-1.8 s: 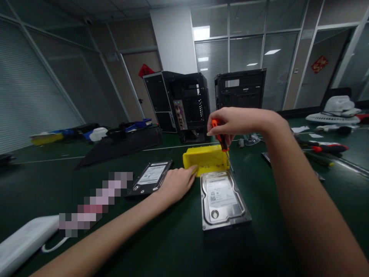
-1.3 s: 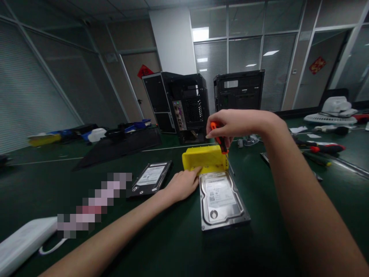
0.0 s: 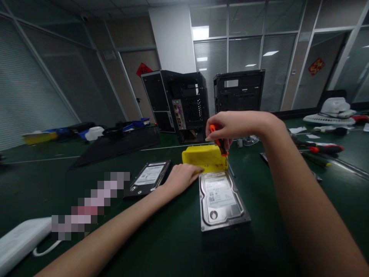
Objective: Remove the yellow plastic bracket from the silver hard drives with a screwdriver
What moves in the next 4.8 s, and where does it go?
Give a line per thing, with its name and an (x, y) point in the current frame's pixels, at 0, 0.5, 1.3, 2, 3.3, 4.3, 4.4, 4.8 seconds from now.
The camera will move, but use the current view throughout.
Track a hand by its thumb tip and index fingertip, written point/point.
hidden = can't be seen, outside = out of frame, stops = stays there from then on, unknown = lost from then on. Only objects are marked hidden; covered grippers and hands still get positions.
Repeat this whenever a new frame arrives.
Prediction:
orange and black screwdriver: (221, 147) (221, 147) (221, 150) (221, 149) (218, 146) (225, 139) (223, 140) (228, 138)
left hand: (200, 174)/(204, 169) (201, 174)/(206, 166) (201, 174)/(205, 170) (202, 173)/(207, 165) (196, 175)/(194, 175) (200, 175)/(201, 175) stops
right hand: (208, 142)/(210, 142) (208, 142)/(210, 143) (208, 144)/(209, 145) (209, 145)/(209, 145) (206, 140)/(207, 140) (220, 133)/(219, 133) (218, 133)/(218, 133) (224, 133)/(222, 133)

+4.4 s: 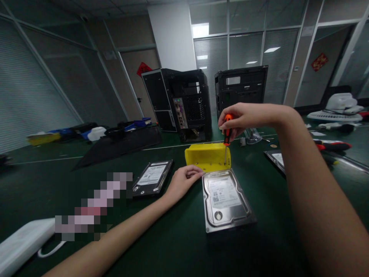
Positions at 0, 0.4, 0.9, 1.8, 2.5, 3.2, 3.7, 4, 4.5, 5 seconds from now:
orange and black screwdriver: (227, 138) (232, 136) (212, 143) (200, 149) (198, 147) (197, 147) (195, 148) (197, 149) (200, 150) (196, 149)
left hand: (203, 174)/(204, 174) (202, 174)/(203, 174) (201, 173)/(203, 174) (200, 172)/(202, 168) (200, 172)/(201, 168) (187, 165)/(187, 178) (159, 146)/(155, 149) (151, 134)/(163, 139) (191, 165)/(191, 171) (208, 186)/(205, 177)
right hand: (222, 131)/(221, 131) (227, 131)/(225, 131) (209, 140)/(206, 140) (197, 145)/(193, 145) (192, 141)/(190, 140) (184, 136)/(185, 135) (182, 139)/(184, 136) (188, 138)/(189, 139) (191, 146)/(194, 145) (187, 140)/(186, 140)

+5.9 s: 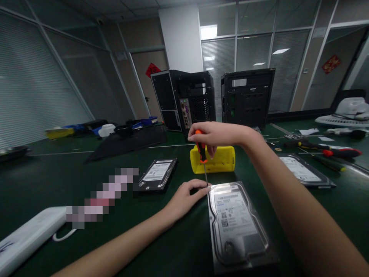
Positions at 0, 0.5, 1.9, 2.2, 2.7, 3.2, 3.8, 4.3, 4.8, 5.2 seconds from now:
left hand: (210, 188)/(214, 189) (206, 183)/(211, 187) stops
right hand: (190, 140)/(191, 143) (193, 134)/(194, 144) (192, 140)/(193, 144) (192, 141)/(197, 146) (194, 140)/(197, 146) (184, 141)/(201, 148) (185, 145)/(198, 149) (188, 138)/(196, 149) (192, 144)/(200, 148) (194, 143)/(202, 147)

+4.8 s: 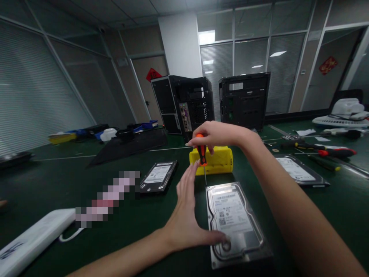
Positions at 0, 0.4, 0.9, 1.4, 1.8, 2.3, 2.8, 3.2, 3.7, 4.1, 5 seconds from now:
orange and black screwdriver: (202, 156) (205, 156) (204, 151) (207, 148) stops
silver hard drive: (234, 221) (234, 221) (234, 206) (233, 200) stops
left hand: (227, 246)/(197, 166) outside/(222, 187) (234, 252)/(217, 176) (232, 237)/(226, 185) (235, 238)/(229, 189) (234, 236)/(230, 193) (213, 184)/(209, 169) (215, 178)/(217, 174) stops
right hand: (190, 147)/(198, 151) (192, 146)/(200, 149) (188, 141)/(193, 143) (193, 137)/(199, 140) (197, 136)/(202, 140) (199, 136)/(203, 139) (201, 144)/(202, 138) (203, 132)/(202, 137) (201, 132)/(201, 137) (198, 131)/(202, 137) (200, 133)/(199, 135)

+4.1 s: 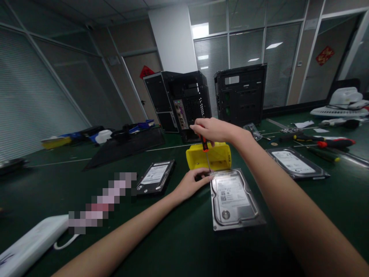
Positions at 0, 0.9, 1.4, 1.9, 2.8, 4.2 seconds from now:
right hand: (192, 129)/(197, 134) (195, 131)/(194, 133) (194, 130)/(198, 137) (189, 131)/(195, 136) (186, 136)/(198, 139) (193, 136)/(196, 134)

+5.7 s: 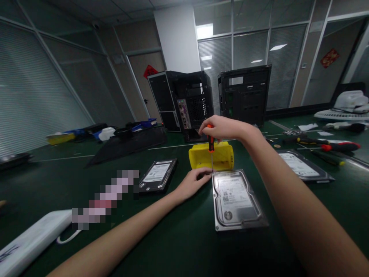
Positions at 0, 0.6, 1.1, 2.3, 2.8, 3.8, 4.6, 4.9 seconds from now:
left hand: (212, 175)/(216, 172) (212, 176)/(216, 173) (212, 176)/(217, 173) (211, 176)/(216, 171) (206, 172)/(208, 165) (208, 178)/(211, 165) stops
right hand: (202, 134)/(201, 137) (199, 135)/(197, 140) (194, 135)/(198, 139) (198, 129)/(202, 136) (193, 136)/(203, 138) stops

